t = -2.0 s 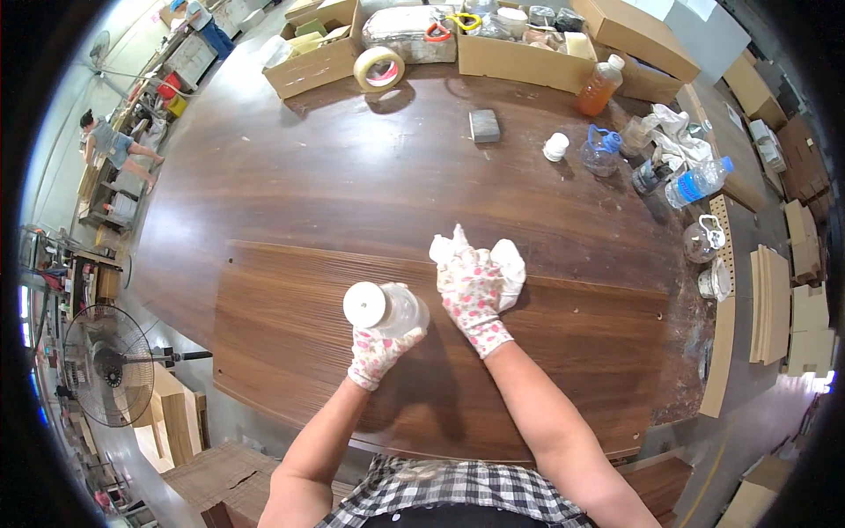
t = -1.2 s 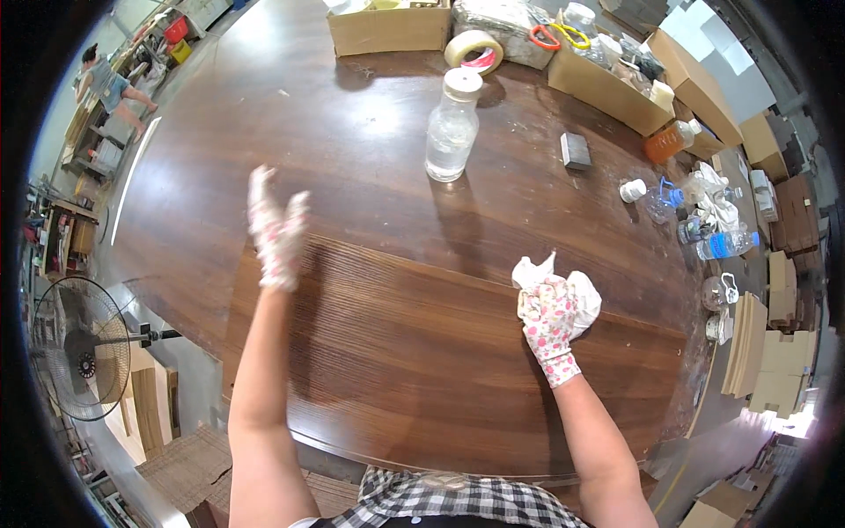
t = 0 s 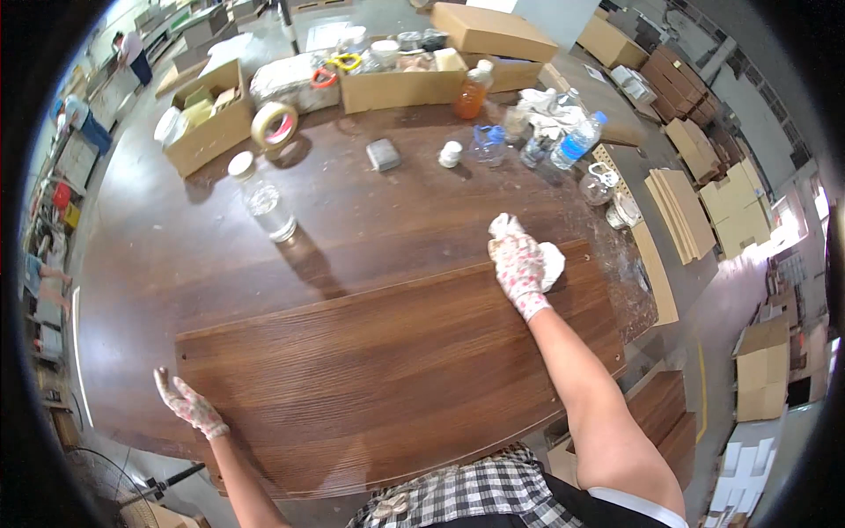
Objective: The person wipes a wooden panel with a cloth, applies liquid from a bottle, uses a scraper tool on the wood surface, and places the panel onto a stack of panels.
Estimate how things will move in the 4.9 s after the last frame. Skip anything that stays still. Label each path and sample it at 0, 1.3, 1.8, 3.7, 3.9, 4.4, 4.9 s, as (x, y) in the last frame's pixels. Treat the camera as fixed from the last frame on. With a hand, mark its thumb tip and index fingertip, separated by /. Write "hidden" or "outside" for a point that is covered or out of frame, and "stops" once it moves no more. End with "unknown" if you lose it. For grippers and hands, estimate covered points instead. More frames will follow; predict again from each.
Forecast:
white wiping cloth: (531, 256) (423, 331) (424, 331) (441, 335) (456, 365) (449, 424) (467, 423)
small sanding pad: hidden (525, 257) (525, 258) (426, 278) (456, 273) (271, 312) (195, 334)
left hand: (176, 376)/(159, 366) (420, 346)/(423, 332) (422, 344)/(423, 332) (437, 352)/(437, 340) (450, 373)/(452, 365) (445, 432)/(452, 414) (465, 426)/(466, 408)
right hand: (500, 241)/(505, 222) (533, 264)/(526, 250) (535, 265)/(531, 257) (448, 285)/(445, 277) (458, 283)/(453, 271) (281, 316)/(269, 306) (203, 333)/(194, 326)

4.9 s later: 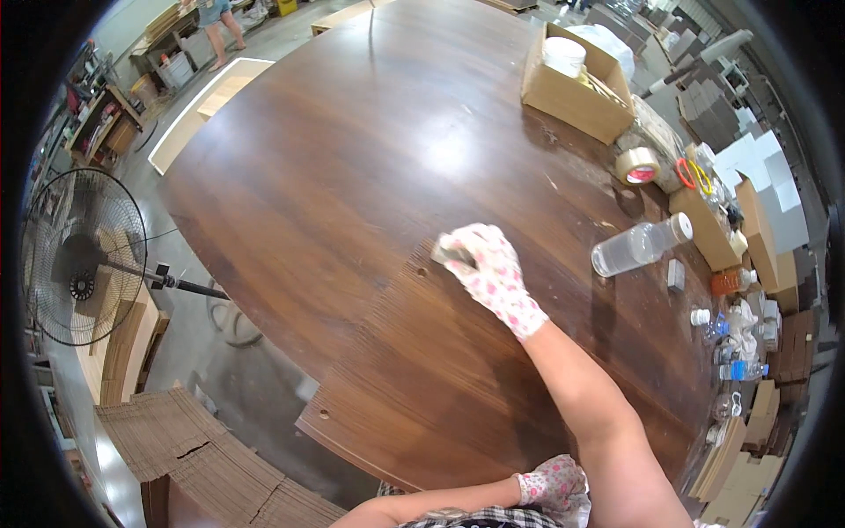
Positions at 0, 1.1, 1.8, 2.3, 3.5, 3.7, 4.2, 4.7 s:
white wiping cloth: (570, 502) hidden (549, 525) hidden (561, 456) stops
small sanding pad: (442, 251) (474, 262) (507, 280) (473, 254) (681, 415) (694, 424) (671, 413) (674, 416)
left hand: (569, 503)/(577, 491) (556, 511)/(565, 501) (562, 508)/(574, 494) (546, 513)/(562, 497) (572, 463)/(583, 455) stops
right hand: (453, 259)/(452, 245) (482, 276)/(486, 271) (510, 289)/(512, 286) (481, 269)/(483, 267) (683, 419)/(679, 419) (692, 424)/(690, 425) (676, 417)/(674, 418) (679, 421)/(679, 418)

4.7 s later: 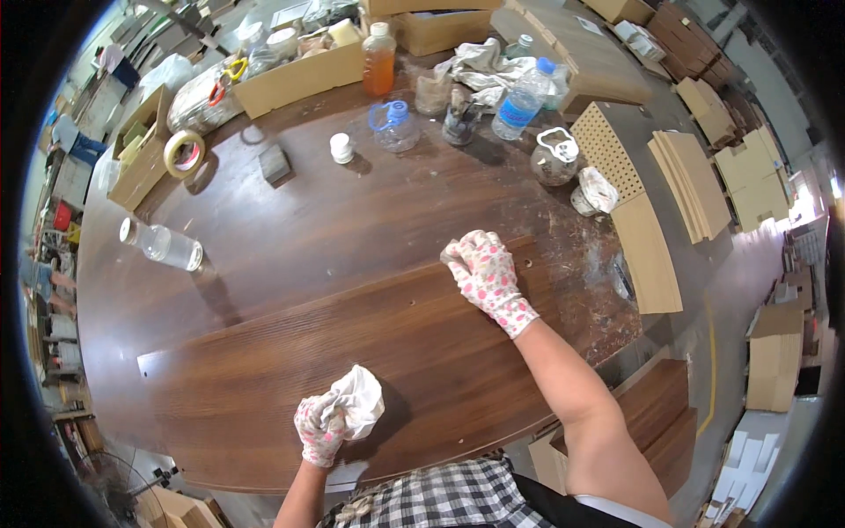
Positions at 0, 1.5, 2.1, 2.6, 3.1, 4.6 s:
white wiping cloth: (354, 401) (500, 236) (175, 343) (143, 345) (366, 356) (366, 356)
small white filler bottle: (342, 150) (342, 150) (342, 150) (342, 150) (342, 150) (309, 297)
left hand: (339, 411)/(337, 401) (510, 234)/(497, 235) (179, 342)/(175, 337) (138, 345)/(138, 340) (286, 258)/(295, 247) (339, 325)/(334, 306)
right hand: (463, 253)/(462, 249) (536, 306)/(542, 285) (562, 287)/(568, 271) (579, 290)/(585, 275) (515, 263)/(512, 241) (407, 186)/(402, 169)

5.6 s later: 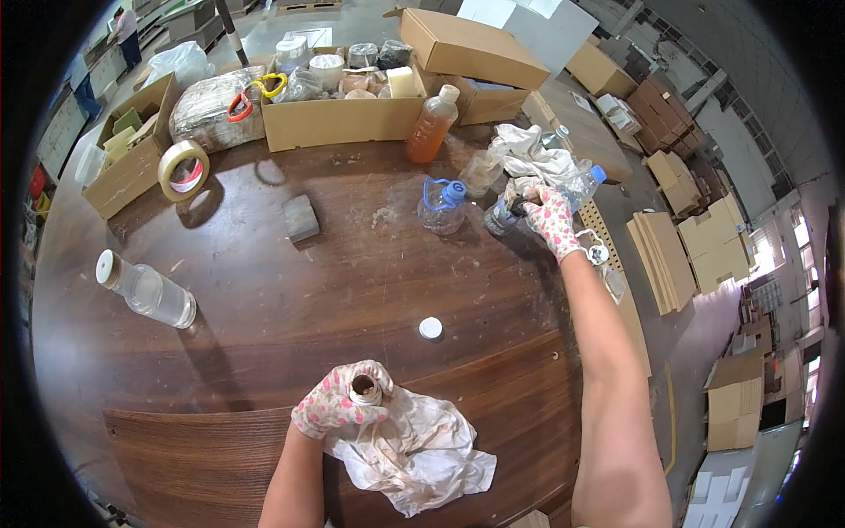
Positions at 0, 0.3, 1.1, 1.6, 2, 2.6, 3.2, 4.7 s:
small white filler bottle: (366, 389) (372, 386) (374, 386) (374, 384) (351, 383) (256, 489) (233, 515) (240, 523)
metal scraper blade: (523, 202) (530, 198) (534, 186) (538, 184) (396, 342) (279, 454) (243, 499) hidden
left hand: (389, 418)/(386, 392) (392, 415)/(389, 389) (395, 412)/(393, 390) (397, 412)/(397, 389) (376, 412)/(382, 367) (282, 506)/(265, 470) (271, 527)/(250, 499) outside/(259, 515)
right hand: (528, 204)/(528, 192) (539, 200)/(539, 194) (545, 184)/(548, 180) (560, 177)/(563, 170) (437, 354)/(433, 344) (295, 463)/(293, 454) (277, 504)/(245, 489) (278, 522)/(262, 520)

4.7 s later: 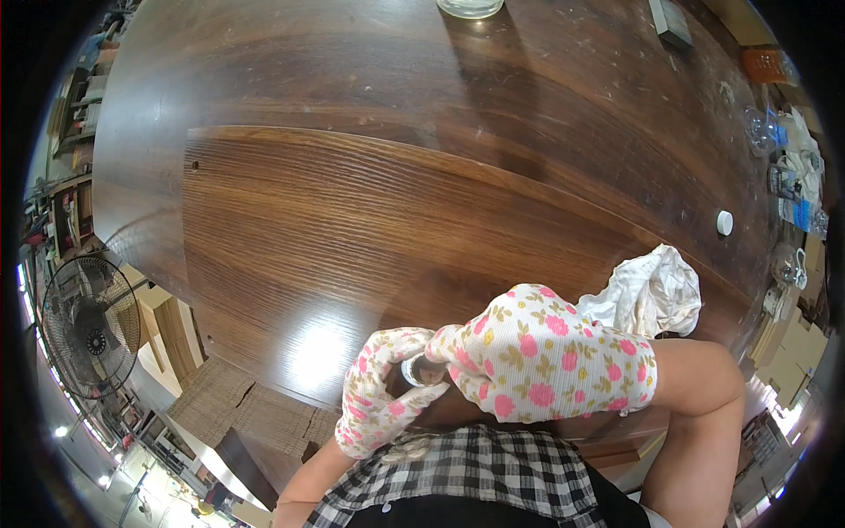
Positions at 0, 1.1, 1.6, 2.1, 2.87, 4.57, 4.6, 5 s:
small white filler bottle: (422, 371) (434, 364) (435, 366) (436, 366) hidden (441, 361) (441, 360) (431, 335)
metal scraper blade: hidden (513, 194) (499, 188) (505, 183) (501, 187) (526, 163) (531, 163) (552, 223)
left hand: (441, 385)/(428, 344) (451, 369)/(437, 343) stops
right hand: (474, 372)/(443, 358) (574, 221)/(530, 189) (561, 211)/(517, 183) (566, 211)/(522, 179) (562, 210)/(519, 187) (567, 164)/(540, 150) (572, 164)/(545, 151) (603, 248)/(581, 194)

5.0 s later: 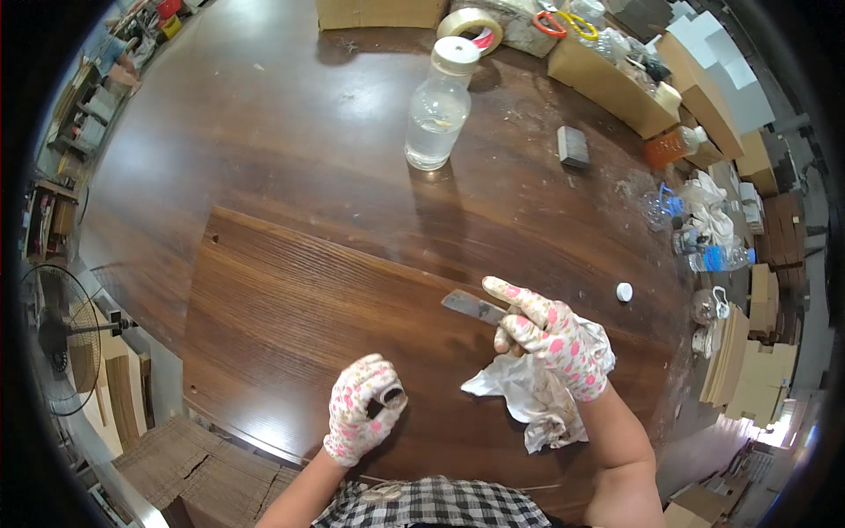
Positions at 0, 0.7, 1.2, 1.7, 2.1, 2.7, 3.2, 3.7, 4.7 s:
small white filler bottle: (389, 396) (381, 378) stops
metal scraper blade: (474, 308) (467, 433) (511, 454) (582, 432) (585, 423) (596, 412) (592, 401) (708, 273) hidden
thin dark metal strip: hidden hidden hidden hidden hidden (577, 434) (583, 384) (543, 396) (574, 401)
left hand: (401, 399)/(394, 376) (439, 442)/(445, 418) (511, 462)/(520, 448) (581, 444)/(578, 439) (580, 436)/(574, 427) (576, 437)/(575, 435) (583, 392)/(585, 385) (548, 406)/(555, 396) (578, 421)/(574, 390)
right hand: (509, 319)/(494, 287) (486, 454)/(509, 419) (536, 471)/(527, 430) (593, 451)/(591, 416) (598, 442)/(612, 418) (612, 415)/(636, 386) (594, 420)/(588, 415) (710, 275)/(705, 281) (714, 252)/(716, 236)

